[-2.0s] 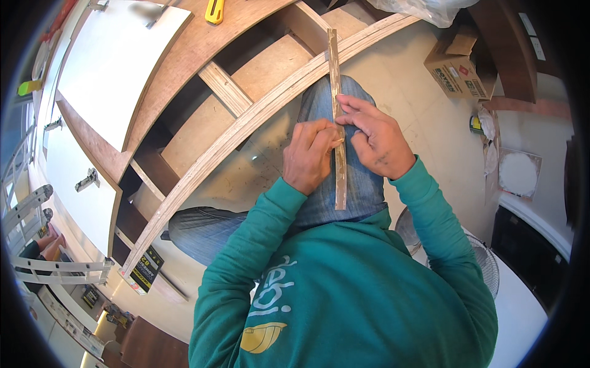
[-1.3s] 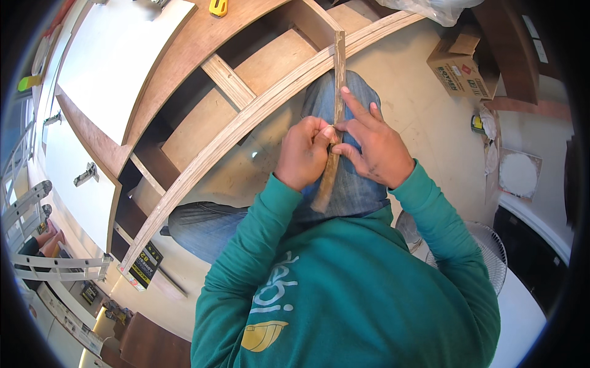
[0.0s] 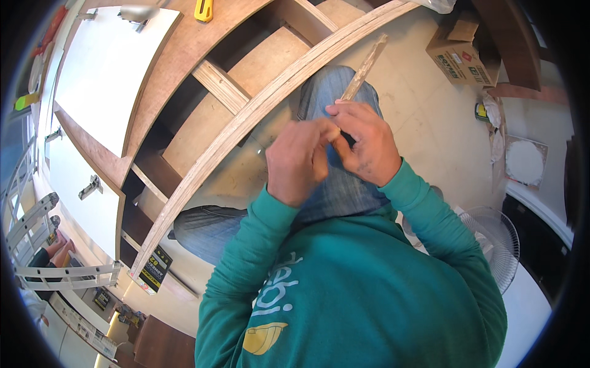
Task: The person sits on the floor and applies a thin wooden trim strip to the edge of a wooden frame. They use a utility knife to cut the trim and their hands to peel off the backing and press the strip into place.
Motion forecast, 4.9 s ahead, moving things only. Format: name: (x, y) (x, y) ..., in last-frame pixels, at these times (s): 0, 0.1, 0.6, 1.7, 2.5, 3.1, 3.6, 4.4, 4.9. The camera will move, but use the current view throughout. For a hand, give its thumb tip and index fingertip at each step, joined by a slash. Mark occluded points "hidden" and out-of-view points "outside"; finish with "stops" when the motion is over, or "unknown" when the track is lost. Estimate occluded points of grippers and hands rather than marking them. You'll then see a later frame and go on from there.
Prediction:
left hand: (333, 132)/(327, 118) (330, 140)/(320, 122) (331, 148)/(329, 130) (331, 129)/(332, 120) (318, 121)/(315, 124) (334, 134)/(320, 117) (333, 134)/(330, 124) (323, 123)/(325, 125) (337, 140)/(332, 125)
right hand: (335, 133)/(335, 121) (337, 131)/(336, 123) (344, 130)/(343, 126) (351, 123)/(339, 110) (344, 130)/(337, 117) (340, 123)/(342, 123) (341, 125)/(340, 122) (336, 133)/(335, 119) (344, 128)/(344, 125)

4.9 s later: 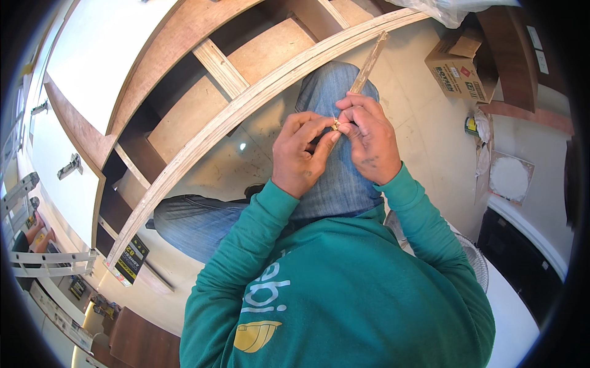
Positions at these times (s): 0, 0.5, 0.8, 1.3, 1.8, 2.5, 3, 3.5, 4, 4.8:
thin brown wooden trim strip: (347, 109) (345, 109) (345, 109) (343, 106) (345, 107) (350, 101) (346, 91) (350, 89) (348, 88) (349, 93)
left hand: (336, 137)/(333, 121) (328, 135)/(332, 127) (337, 129)/(334, 119) (331, 131)/(326, 122) (330, 131)/(327, 124) (339, 133)/(335, 122) (353, 131)/(353, 108) (350, 129)/(353, 117) (344, 126)/(347, 120) (281, 144)/(275, 145)
right hand: (343, 126)/(345, 122) (343, 134)/(343, 130) (351, 124)/(350, 120) (349, 119)/(346, 115) (344, 135)/(342, 118) (350, 126)/(351, 119) (360, 118)/(359, 114) (362, 132)/(359, 125) (368, 112)/(351, 90) (367, 124)/(345, 90)

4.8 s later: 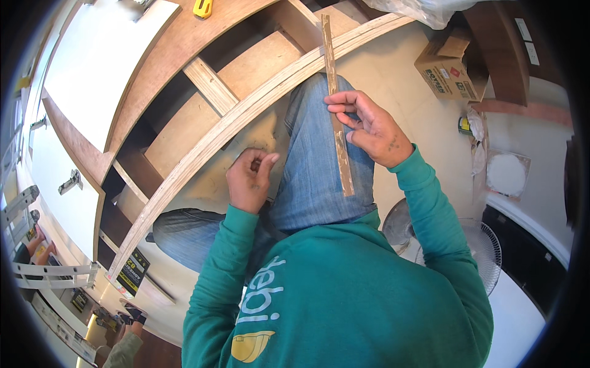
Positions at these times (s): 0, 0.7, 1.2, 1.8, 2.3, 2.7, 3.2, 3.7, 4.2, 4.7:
thin brown wooden trim strip: (335, 103) (333, 101) (331, 102) (335, 104) (334, 102) (273, 93) (247, 122) (247, 116) (232, 168) (231, 114)
left hand: (273, 156)/(267, 157) (337, 139)/(338, 130) (330, 131)/(331, 125) (348, 160)/(328, 124) (335, 140)/(319, 129) (324, 111)/(324, 115) (324, 112)/(323, 110) (331, 104)/(334, 104) (324, 143)/(327, 124) (312, 127)/(321, 119)
right hand: (354, 133)/(331, 100) (348, 111)/(332, 95) (345, 110)/(333, 90) (350, 110)/(346, 95) (340, 132)/(352, 135) (345, 119)/(346, 115) (337, 120)/(339, 110) (358, 121)/(360, 111) (341, 137)/(345, 135) (341, 146)/(350, 139)

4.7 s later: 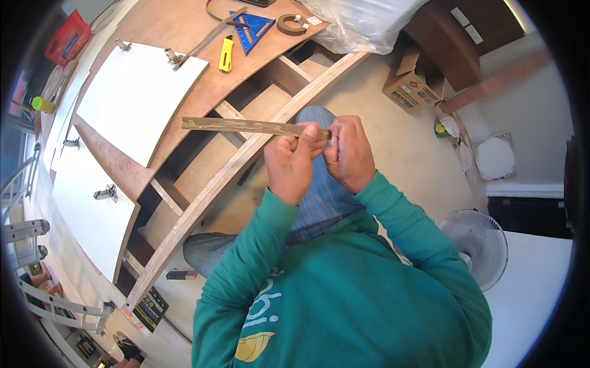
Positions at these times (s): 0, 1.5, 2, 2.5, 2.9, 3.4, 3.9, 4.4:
thin brown wooden trim strip: (259, 127) (322, 134) (321, 136) (322, 137) (322, 126) (320, 128) (324, 133) (321, 135)
left hand: (311, 125)/(315, 125) (312, 163)/(314, 155) (309, 164)/(312, 159) (318, 162)/(318, 154) (316, 162)/(316, 157) (310, 160)/(309, 157) (309, 163)/(308, 162) (310, 167)/(312, 160)
right hand: (331, 138)/(335, 130) (319, 132)/(325, 123) (316, 133)/(322, 123) (320, 123)/(334, 116) (315, 115)/(326, 118) (315, 114)/(326, 114) (329, 151)/(323, 142) (329, 152)/(318, 139)

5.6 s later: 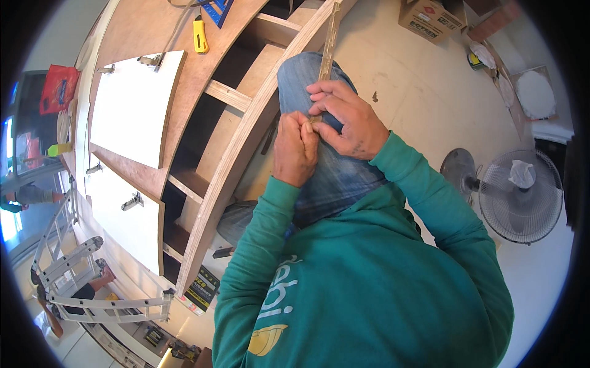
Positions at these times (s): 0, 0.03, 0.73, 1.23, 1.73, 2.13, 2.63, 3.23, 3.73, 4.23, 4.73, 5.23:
thin brown wooden trim strip: (322, 90) (322, 90) (323, 90) (319, 91) (319, 91) (320, 89) (319, 92) (320, 91) (320, 91) (300, 73) (240, 149) (238, 173)
left hand: (307, 123)/(304, 125) (308, 124)/(305, 125) (322, 127)/(321, 110) (311, 117)/(307, 117) (297, 119)/(298, 111) (320, 132)/(314, 112) (323, 131)/(318, 117) (277, 161)/(275, 159) (307, 157)/(305, 153) (339, 156)/(331, 148) (313, 130)/(314, 129) (324, 140)/(324, 134)
right hand: (320, 125)/(319, 113) (319, 124)/(319, 114) (326, 116)/(328, 113) (335, 118)/(322, 99) (318, 128)/(320, 115) (323, 115)/(323, 112) (325, 117)/(324, 115) (332, 115)/(323, 108) (327, 118)/(321, 108) (334, 142)/(335, 140) (337, 131)/(332, 122) (338, 130)/(331, 122)

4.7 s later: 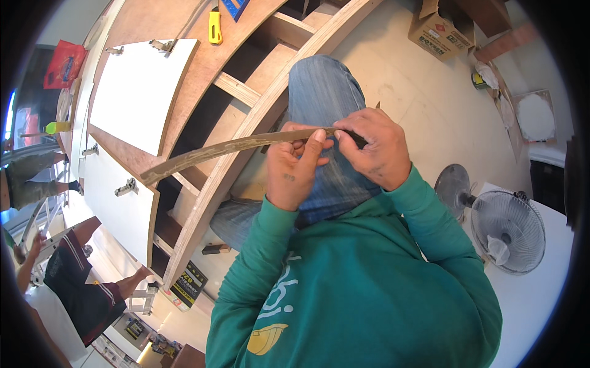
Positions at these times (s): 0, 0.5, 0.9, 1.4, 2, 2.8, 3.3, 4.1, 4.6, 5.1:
thin brown wooden trim strip: (247, 143) (242, 167) (251, 151) (255, 166) (251, 167) (252, 167) (250, 157) (250, 134) (241, 134) (261, 117)
left hand: (322, 131)/(322, 131) (331, 142)/(332, 136) (315, 134)/(314, 134) (328, 135)/(326, 134) (324, 132)/(324, 131) (325, 130)/(324, 128) (321, 128)/(322, 125) (317, 117)/(317, 119) (323, 117)/(322, 121) (312, 109)/(313, 113)
right hand: (345, 135)/(341, 125) (346, 134)/(340, 125) (345, 135)/(348, 128) (347, 126)/(348, 121) (344, 123)/(344, 116) (343, 122)/(346, 121) (334, 124)/(340, 115) (344, 117)/(345, 112) (336, 119)/(341, 111) (359, 107)/(357, 103)

